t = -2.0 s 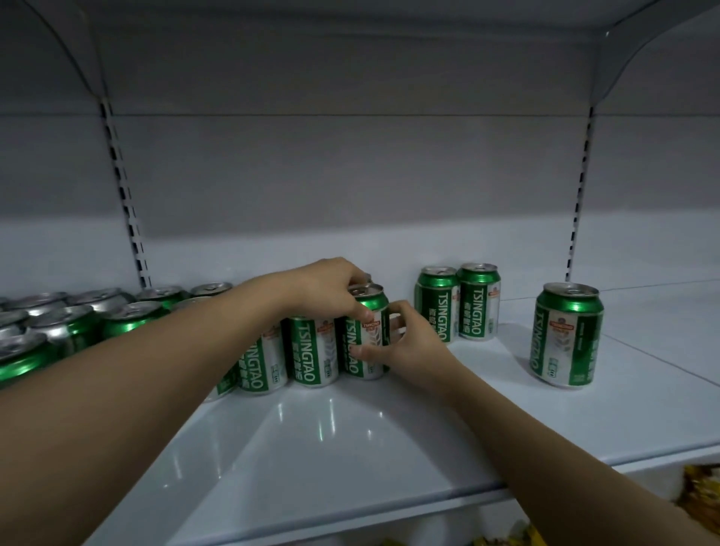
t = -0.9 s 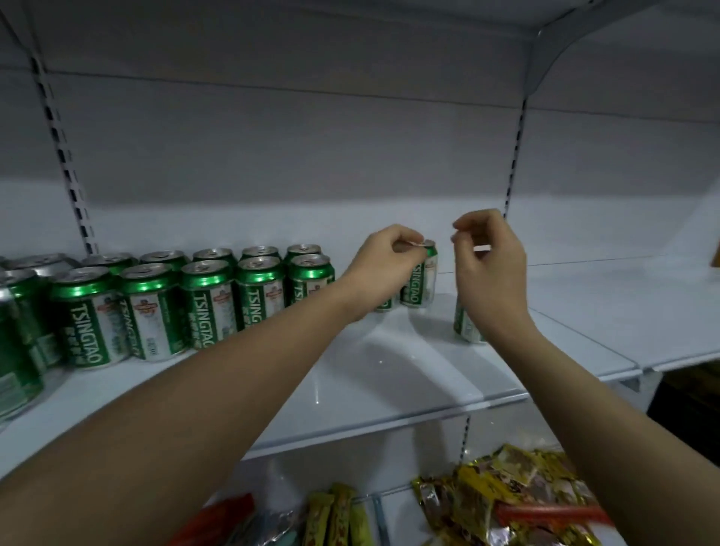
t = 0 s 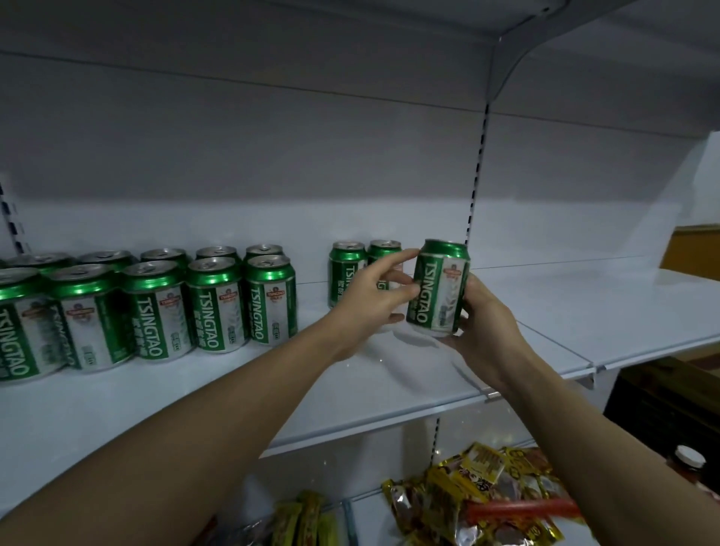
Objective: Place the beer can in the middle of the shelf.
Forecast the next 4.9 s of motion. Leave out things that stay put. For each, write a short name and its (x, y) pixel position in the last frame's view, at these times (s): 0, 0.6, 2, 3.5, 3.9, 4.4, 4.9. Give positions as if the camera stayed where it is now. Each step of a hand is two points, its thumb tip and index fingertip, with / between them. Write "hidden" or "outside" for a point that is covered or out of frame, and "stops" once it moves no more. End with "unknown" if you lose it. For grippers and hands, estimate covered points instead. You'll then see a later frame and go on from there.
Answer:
green Tsingtao beer can: (439, 287) (301, 302) outside outside stops
green Tsingtao beer can: (347, 271) (347, 271) (347, 271) (344, 275) (355, 258) (367, 245) (342, 246)
left hand: (415, 288)/(420, 251) (313, 285)/(295, 239) outside (350, 281)/(342, 262) (358, 275)/(335, 240) (368, 256)/(338, 214) (342, 215)/(327, 197)
right hand: (466, 278)/(438, 270) (340, 284)/(307, 279) outside (360, 306)/(351, 272) (388, 288)/(373, 252) (386, 255)/(386, 232) (363, 251)/(360, 236)

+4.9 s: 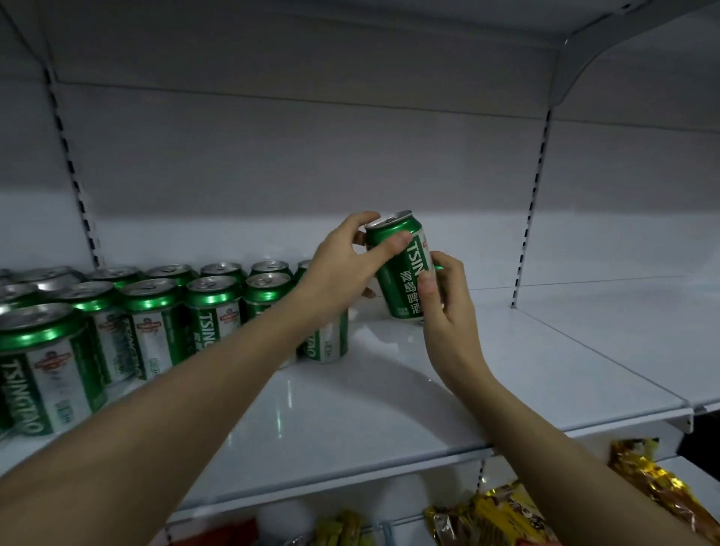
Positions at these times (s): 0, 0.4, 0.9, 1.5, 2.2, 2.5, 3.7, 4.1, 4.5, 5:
green Tsingtao beer can: (402, 265) (285, 286) (139, 350) (125, 361) (128, 371) stops
green Tsingtao beer can: (426, 288) (426, 288) (426, 288) (426, 288) (426, 288) (426, 288) (427, 268) (361, 274) (260, 319) (199, 355)
left hand: (402, 232)/(383, 213) (295, 248)/(291, 240) (145, 318)/(150, 296) (132, 329)/(143, 283) (365, 258)/(360, 250) (425, 273)/(411, 251) (438, 218)/(412, 219) (377, 233)/(367, 207) (265, 282)/(267, 262) (203, 329)/(210, 310)
right hand: (425, 270)/(420, 253) (291, 300)/(301, 267) (129, 362)/(144, 328) (110, 376)/(145, 339) (381, 266)/(375, 282) (448, 280)/(458, 281) (423, 279)/(434, 254) (362, 288)/(371, 258) (258, 340)/(271, 300) (193, 380)/(217, 338)

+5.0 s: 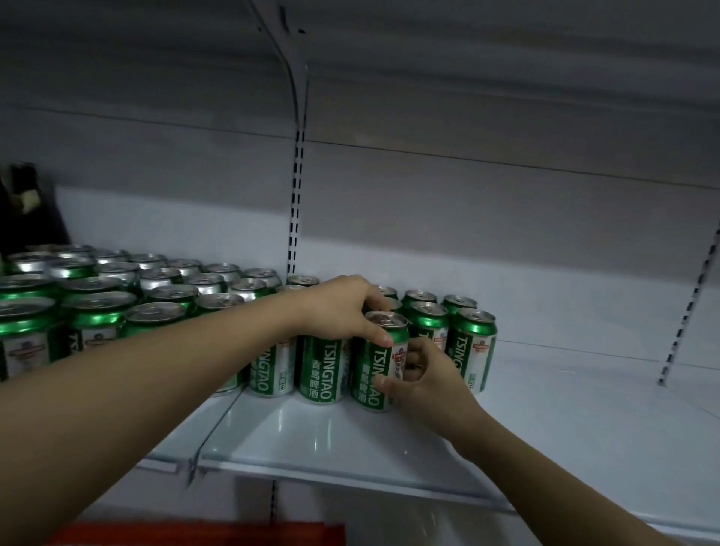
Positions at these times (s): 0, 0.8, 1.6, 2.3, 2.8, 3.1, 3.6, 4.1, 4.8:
green Tsingtao beer can: (223, 310) (223, 310) (207, 344) (210, 255) (286, 247) (329, 241) (444, 271) (475, 346) (434, 367)
left hand: (393, 340)/(393, 326) (274, 272)/(276, 272) (214, 311)/(214, 306) (214, 203)/(220, 213) (295, 270)/(280, 186) (346, 263)/(321, 173) (442, 231)/(427, 217) (493, 322)/(486, 286) (447, 349)/(441, 313)
right hand: (373, 380)/(391, 349) (315, 291)/(315, 290) (192, 328)/(236, 317) (229, 228)/(244, 210) (321, 205)/(302, 205) (368, 217)/(358, 216) (470, 279)/(457, 257) (475, 358)/(483, 329) (433, 381)/(443, 350)

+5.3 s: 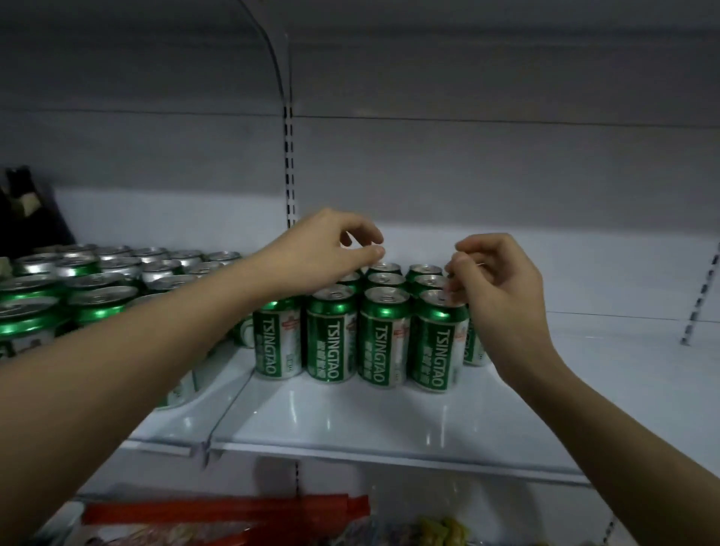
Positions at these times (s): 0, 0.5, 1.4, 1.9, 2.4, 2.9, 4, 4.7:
green Tsingtao beer can: (151, 350) (151, 351) (158, 304) (244, 248) (370, 226) (507, 254) (493, 344) (495, 340)
left hand: (384, 245)/(385, 241) (158, 308)/(164, 282) (161, 259)/(144, 241) (248, 192)/(238, 176) (377, 168)/(366, 170) (514, 213)/(496, 205) (507, 313)/(490, 290) (323, 235)/(331, 239)
right hand: (456, 257)/(457, 250) (205, 336)/(220, 320) (189, 304)/(200, 279) (286, 257)/(280, 240) (412, 235)/(388, 224) (514, 258)/(513, 235) (496, 334)/(511, 315) (356, 260)/(355, 274)

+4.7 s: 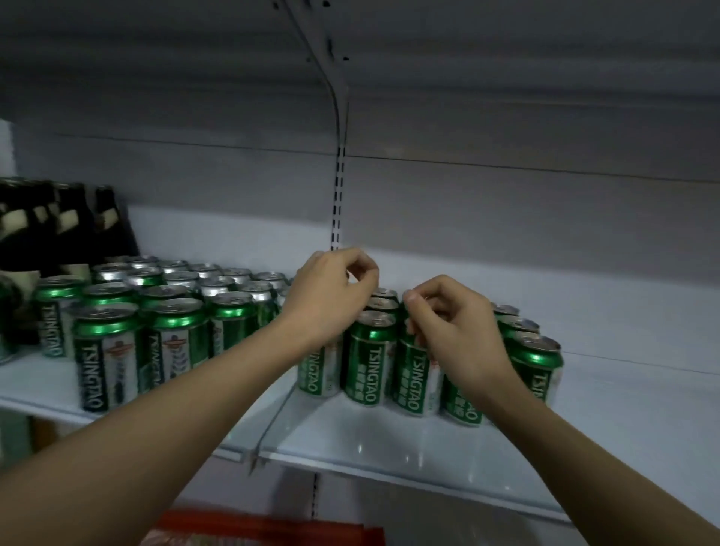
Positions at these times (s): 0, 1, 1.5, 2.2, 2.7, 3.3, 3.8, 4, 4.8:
green Tsingtao beer can: (109, 356) (62, 361) (40, 274) (337, 230) (530, 224) (579, 292) (548, 329) (546, 342) (547, 328)
left hand: (375, 267)/(381, 271) (117, 338)/(104, 302) (91, 238)/(93, 223) (312, 158)/(338, 201) (518, 188)/(486, 180) (573, 272)/(556, 261) (554, 321)/(534, 300) (549, 331)/(533, 305) (539, 287)/(518, 290)
right hand: (406, 293)/(405, 305) (104, 402)/(114, 371) (99, 335)/(124, 281) (356, 275)/(347, 255) (533, 249)/(506, 241) (556, 303)/(567, 291) (529, 347)/(546, 331) (526, 360)/(545, 341) (577, 296)/(572, 297)

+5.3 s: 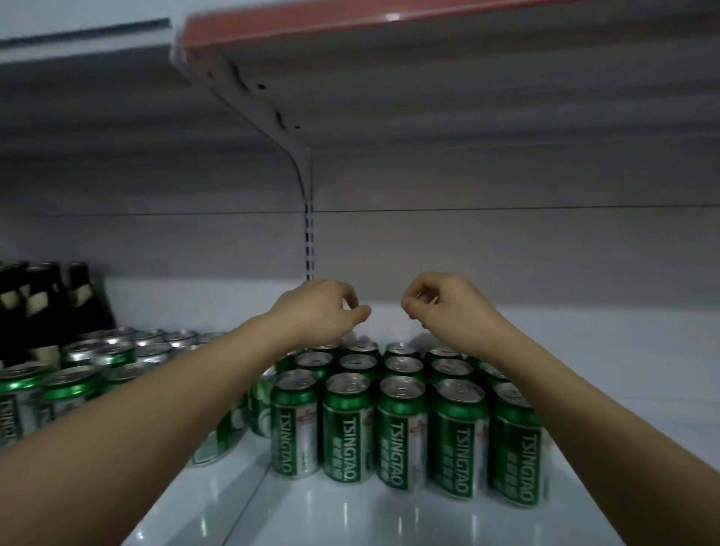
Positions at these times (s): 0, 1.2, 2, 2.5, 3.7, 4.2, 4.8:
green Tsingtao beer can: hidden (143, 435) (226, 296) (371, 295) (573, 357) (552, 413) (554, 414)
left hand: (371, 306)/(356, 306) (152, 402)/(142, 364) (183, 197)/(206, 234) (367, 256)/(348, 252) (588, 340)/(563, 312) (562, 403)/(545, 379) (567, 376)/(545, 352)
right hand: (404, 298)/(403, 306) (128, 422)/(160, 412) (227, 317)/(233, 301) (398, 312)/(370, 303) (576, 372)/(577, 349) (539, 429)/(558, 404) (574, 381)/(585, 357)

